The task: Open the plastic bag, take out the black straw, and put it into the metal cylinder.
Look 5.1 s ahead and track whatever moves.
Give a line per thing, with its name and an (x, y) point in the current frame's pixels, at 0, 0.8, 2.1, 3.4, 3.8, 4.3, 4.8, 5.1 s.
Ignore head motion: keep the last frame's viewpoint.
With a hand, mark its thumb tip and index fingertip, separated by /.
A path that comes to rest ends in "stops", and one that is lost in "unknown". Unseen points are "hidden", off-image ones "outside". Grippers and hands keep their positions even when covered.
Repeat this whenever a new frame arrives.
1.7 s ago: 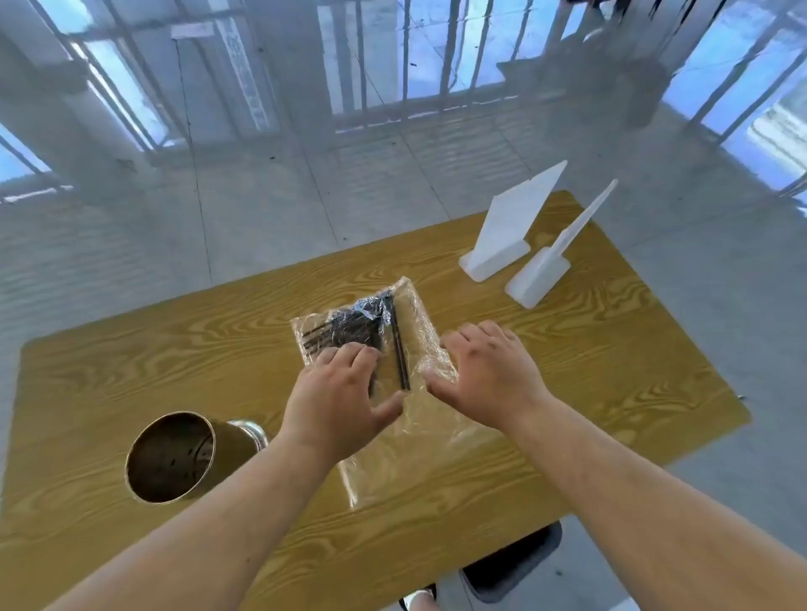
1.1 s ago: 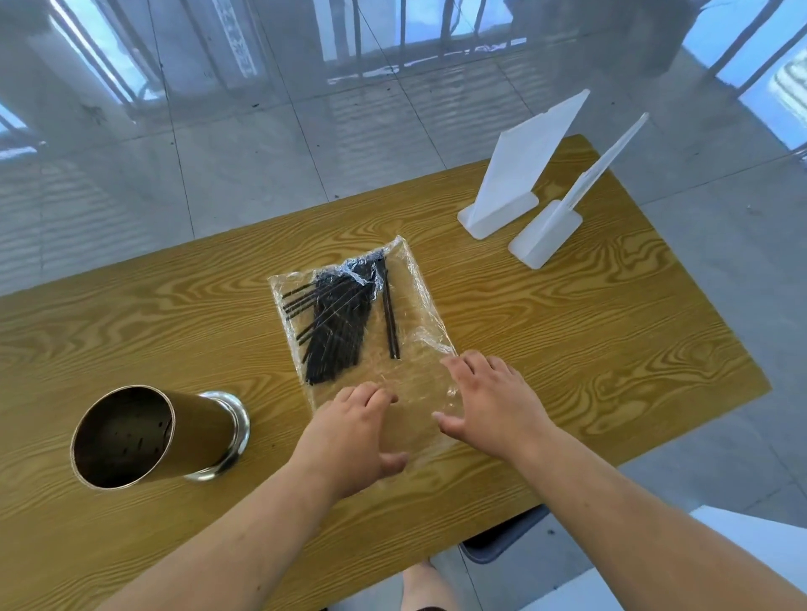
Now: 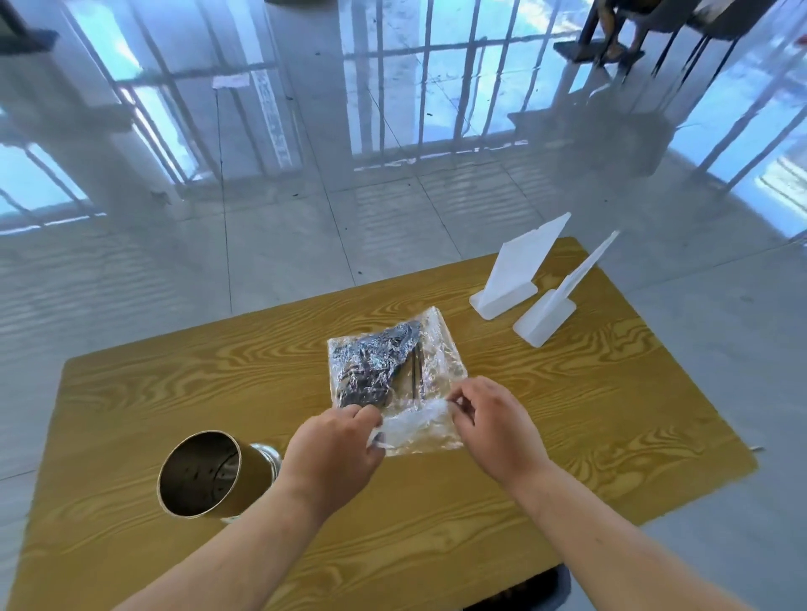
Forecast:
clear plastic bag: (396, 384) (356, 362) (200, 282) (130, 268) outside outside outside outside
large bundle of black straws: (372, 365) (327, 399) (174, 421) (109, 414) (19, 267) (102, 307) (93, 124) outside
left hand: (379, 438)/(373, 427) (329, 327)/(331, 328) outside (16, 125)/outside outside unknown
right hand: (452, 406)/(451, 406) (403, 325)/(413, 318) (212, 164)/(268, 202) (70, 24)/(130, 51) (316, 155)/(360, 127) (248, 142)/(241, 182) outside outside

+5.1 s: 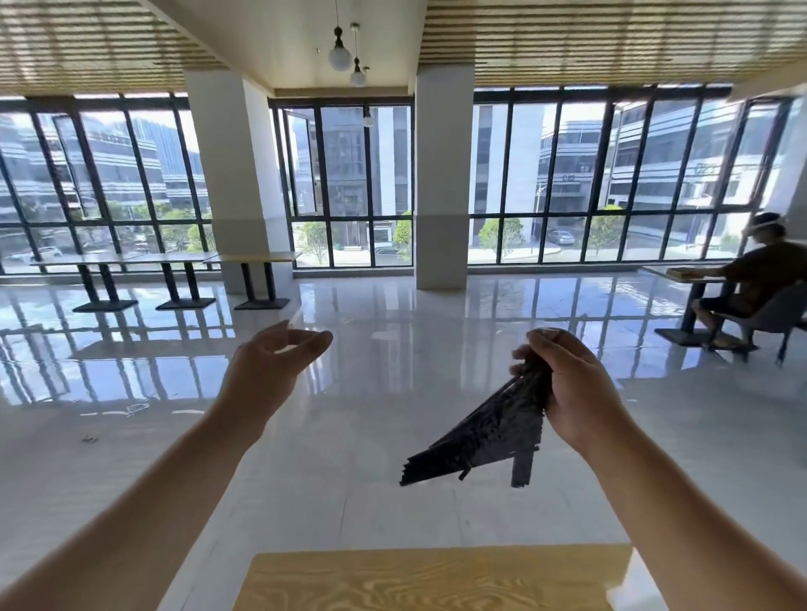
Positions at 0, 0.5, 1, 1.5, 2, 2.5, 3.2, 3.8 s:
clear plastic bag: (422, 397) (448, 383) (452, 400) (446, 422) (449, 421) (430, 397) (429, 391) (447, 377)
large bundle of black straws: (485, 435) (474, 435) (479, 462) (468, 485) (468, 485) (424, 491) (431, 478) (464, 451)
left hand: (329, 331)/(321, 332) (346, 351)/(344, 360) (352, 345)/(346, 354) (354, 357)/(347, 369) (354, 358)/(348, 371) (434, 308)/(420, 310) (418, 271)/(407, 276) (350, 344)/(343, 347)
right hand: (530, 338)/(530, 343) (527, 300)/(522, 307) (567, 313)/(564, 320) (574, 348)/(572, 355) (574, 350)/(570, 357) (567, 428)/(560, 426) (552, 419)/(540, 417) (576, 356)/(567, 362)

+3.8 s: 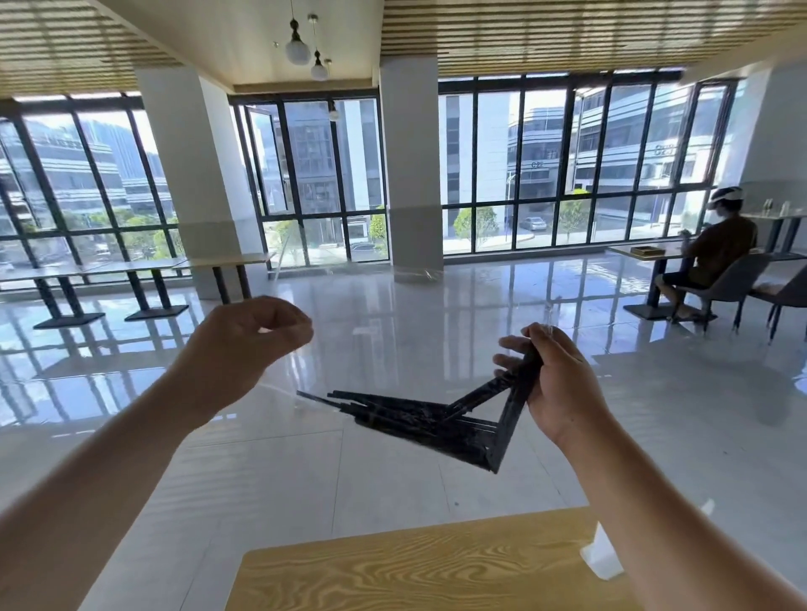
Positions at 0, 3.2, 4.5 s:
clear plastic bag: (410, 359) (370, 363) (401, 351)
left hand: (312, 334)/(307, 337) (411, 417)/(416, 407) (342, 332)/(334, 338)
right hand: (530, 331)/(521, 338) (502, 311)/(479, 312) (531, 312)/(506, 316)

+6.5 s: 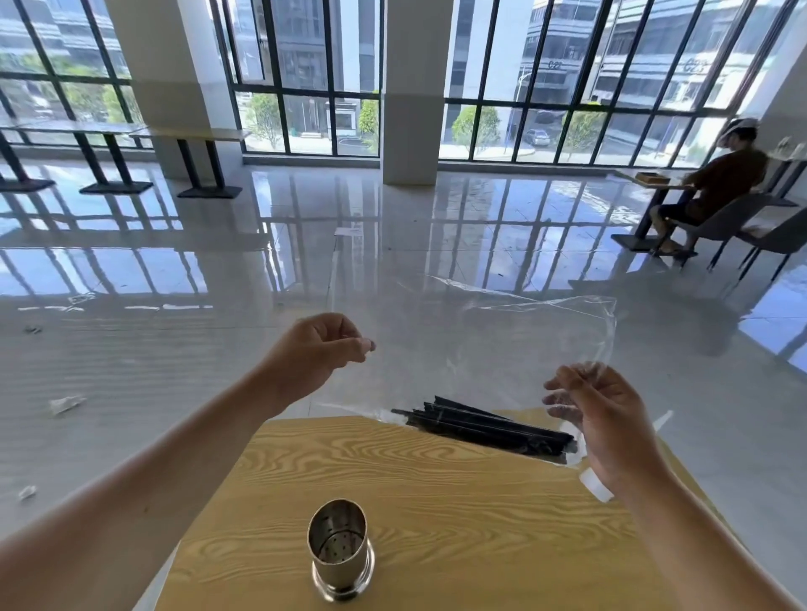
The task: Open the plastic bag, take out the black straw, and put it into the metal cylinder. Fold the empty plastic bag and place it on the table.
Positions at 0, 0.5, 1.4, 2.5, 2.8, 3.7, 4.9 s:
clear plastic bag: (479, 368) (454, 434) (400, 459) (405, 432) (474, 415) (504, 428) (542, 457)
large bundle of black straws: (489, 430) (487, 490) (442, 512) (343, 518) stops
left hand: (363, 347)/(355, 353) (354, 428)/(350, 431) (320, 489)/(322, 497) (330, 478)/(327, 483) (378, 464)/(360, 456) (454, 428)/(457, 422) (472, 437)/(482, 428)
right hand: (565, 371)/(558, 380) (542, 432)/(537, 438) (470, 437)/(474, 450) (463, 391)/(476, 401) (546, 398)/(550, 407) (564, 499)/(572, 518) (569, 445)/(566, 434)

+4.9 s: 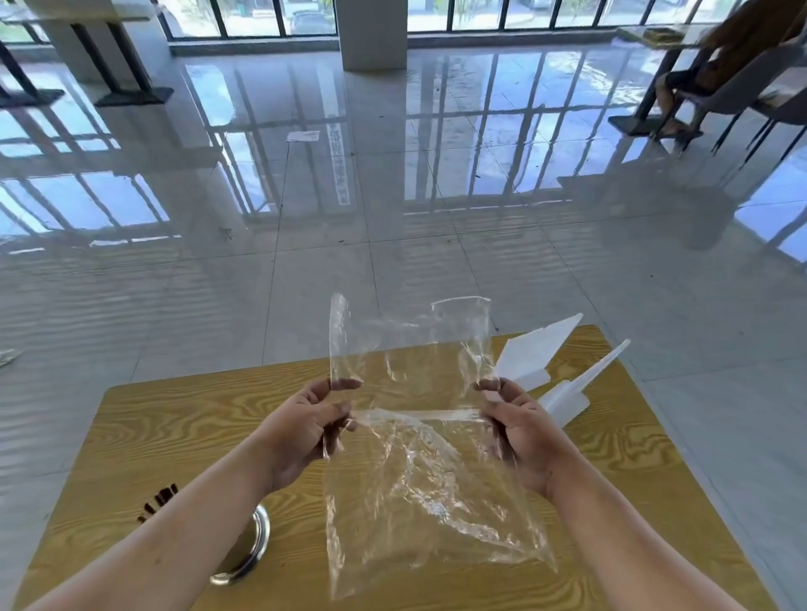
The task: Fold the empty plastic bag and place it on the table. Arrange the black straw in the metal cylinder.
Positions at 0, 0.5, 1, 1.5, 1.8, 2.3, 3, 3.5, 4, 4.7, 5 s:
clear plastic bag: (416, 441) (435, 516) (424, 489) (450, 506) (437, 530) (411, 509) (409, 512) (434, 490) stops
left hand: (348, 407)/(361, 394) (373, 457)/(382, 453) (392, 464)/(375, 416) (429, 508)/(424, 461) (391, 520)/(394, 477) (415, 505)/(405, 465) (373, 502)/(371, 453) (187, 519)/(193, 483) outside/(22, 601) outside outside
right hand: (478, 404)/(472, 393) (482, 457)/(477, 452) (467, 438)/(458, 420) (462, 443)/(469, 402) (457, 507)/(478, 511) (430, 492)/(435, 451) (391, 489)/(405, 443) (220, 520)/(247, 468) (54, 599)/(68, 552) outside outside

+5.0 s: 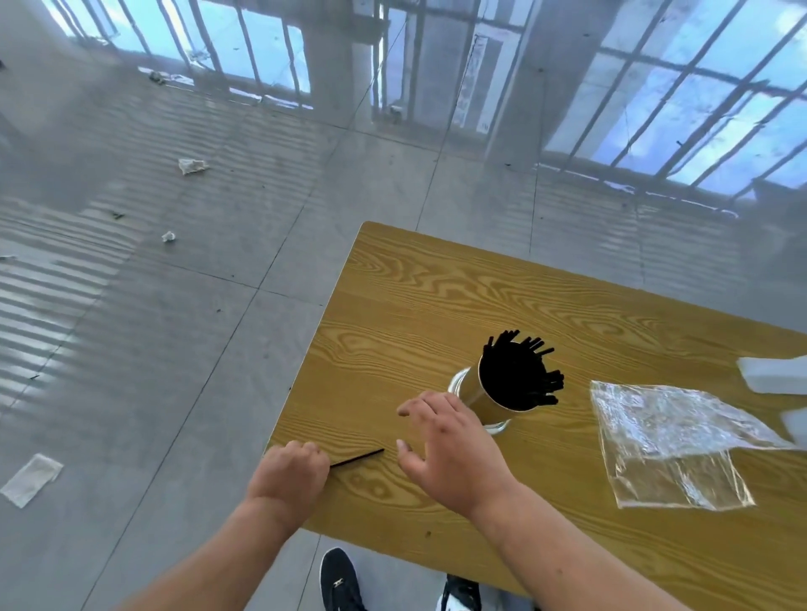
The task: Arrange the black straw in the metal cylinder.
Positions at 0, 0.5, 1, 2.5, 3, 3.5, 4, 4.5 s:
large bundle of black straws: (518, 370) (518, 370) (518, 370) (547, 375) (555, 373) (555, 373) (547, 378) (555, 369)
single black straw: (335, 465) (412, 356) (556, 336) hidden hidden hidden hidden hidden
small bunch of black straws: hidden hidden hidden hidden (594, 286) (601, 349) hidden hidden
left hand: (300, 508)/(307, 491) (413, 373)/(408, 369) (543, 364)/(543, 359) (535, 337)/(528, 337) (541, 246)/(529, 250) (507, 347)/(500, 332) (536, 360)/(530, 352) (547, 338)/(528, 346)
right hand: (399, 437)/(398, 406) (474, 426)/(464, 411) (567, 398)/(562, 396) (580, 370)/(573, 354) (609, 333)/(587, 337) (593, 320)/(592, 362) (565, 363)/(561, 352) (577, 358)/(569, 362)

